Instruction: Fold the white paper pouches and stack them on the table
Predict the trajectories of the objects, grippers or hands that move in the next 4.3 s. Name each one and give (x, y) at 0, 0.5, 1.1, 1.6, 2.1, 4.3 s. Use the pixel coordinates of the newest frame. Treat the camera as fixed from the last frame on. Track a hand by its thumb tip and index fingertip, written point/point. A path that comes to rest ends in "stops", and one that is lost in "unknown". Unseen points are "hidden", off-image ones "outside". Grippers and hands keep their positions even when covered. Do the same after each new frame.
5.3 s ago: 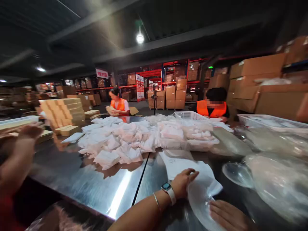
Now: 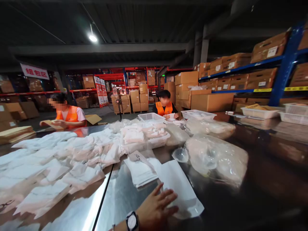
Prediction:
white paper pouch: (179, 187) (177, 188) (175, 189) (178, 193) (180, 203) (174, 218)
left hand: (167, 213)/(174, 205) (156, 166)/(155, 165) (164, 201)/(173, 183) (170, 207)/(171, 205) (160, 205)/(162, 207) unknown

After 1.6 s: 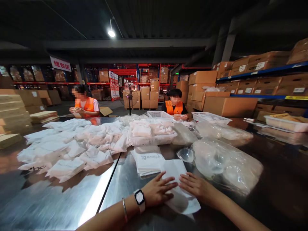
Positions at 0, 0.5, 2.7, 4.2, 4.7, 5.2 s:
white paper pouch: (180, 186) (181, 194) (173, 206) (177, 199) (98, 121) hidden
left hand: (170, 197)/(172, 196) (162, 192)/(163, 193) unknown
right hand: (188, 188)/(178, 185) (191, 188)/(196, 200) (189, 197)/(189, 209) (185, 185)/(175, 178) unknown

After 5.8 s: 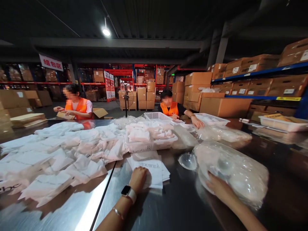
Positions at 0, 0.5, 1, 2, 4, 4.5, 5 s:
white paper pouch: (150, 172) (150, 172) (154, 177) (165, 190) (183, 188) (189, 194) (188, 195)
translucent round pad: hidden (185, 179) (172, 176) (173, 199) hidden hidden hidden
right hand: (205, 180)/(203, 175) (197, 196)/(186, 191) (186, 187)/(172, 184) (164, 217)/(166, 216) (168, 200)/(167, 206) unknown

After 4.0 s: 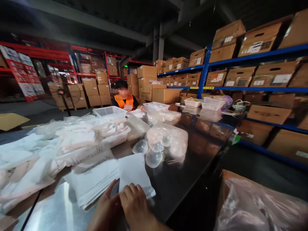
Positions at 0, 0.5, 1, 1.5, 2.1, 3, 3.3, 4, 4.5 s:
white paper pouch: (134, 175) (138, 178) (139, 177) (142, 179) (141, 185) (144, 200) (145, 194) (144, 196) (147, 204)

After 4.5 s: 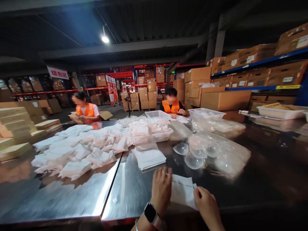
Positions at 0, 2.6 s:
left hand: (167, 178)/(172, 170) (144, 157)/(146, 158)
right hand: (195, 188)/(195, 196) (182, 151)/(181, 152)

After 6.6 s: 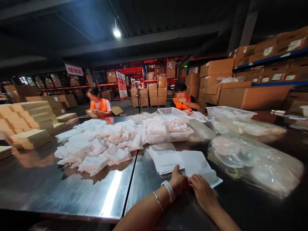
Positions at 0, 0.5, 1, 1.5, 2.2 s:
white paper pouch: (198, 167) (199, 169) (201, 172) (200, 177) (203, 173)

